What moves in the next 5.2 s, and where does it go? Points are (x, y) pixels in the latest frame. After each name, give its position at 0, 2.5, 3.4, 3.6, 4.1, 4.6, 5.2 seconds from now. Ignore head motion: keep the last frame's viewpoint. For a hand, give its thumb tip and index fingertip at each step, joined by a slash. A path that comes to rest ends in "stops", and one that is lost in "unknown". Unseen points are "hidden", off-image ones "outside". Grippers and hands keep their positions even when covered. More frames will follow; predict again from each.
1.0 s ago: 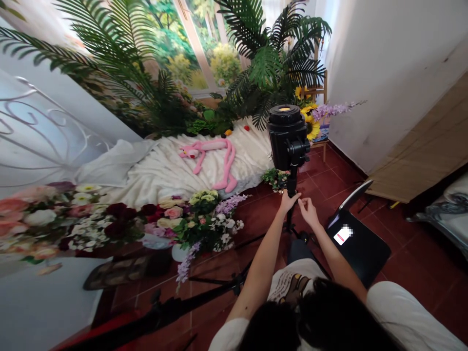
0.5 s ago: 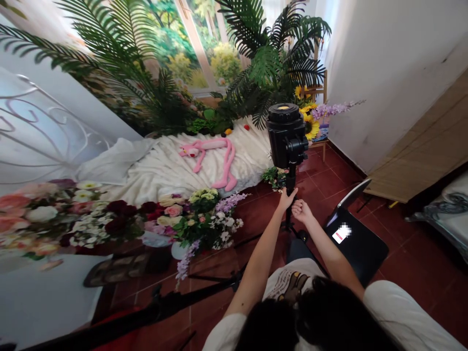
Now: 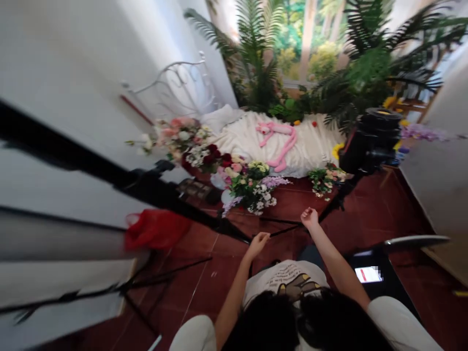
black studio light with bowl reflector on a stand: (146, 187) (148, 117) (165, 128) (168, 130) (168, 163) (168, 201) (168, 201)
left hand: (271, 234)/(270, 236) (225, 218)/(213, 215) (227, 218)/(220, 218) (227, 219)/(220, 218) unknown
right hand: (308, 210)/(310, 210) (168, 217)/(182, 211) (222, 211)/(221, 210) (218, 210)/(222, 207) (226, 211)/(230, 210) (320, 208)/(316, 212) (343, 204)/(343, 211)

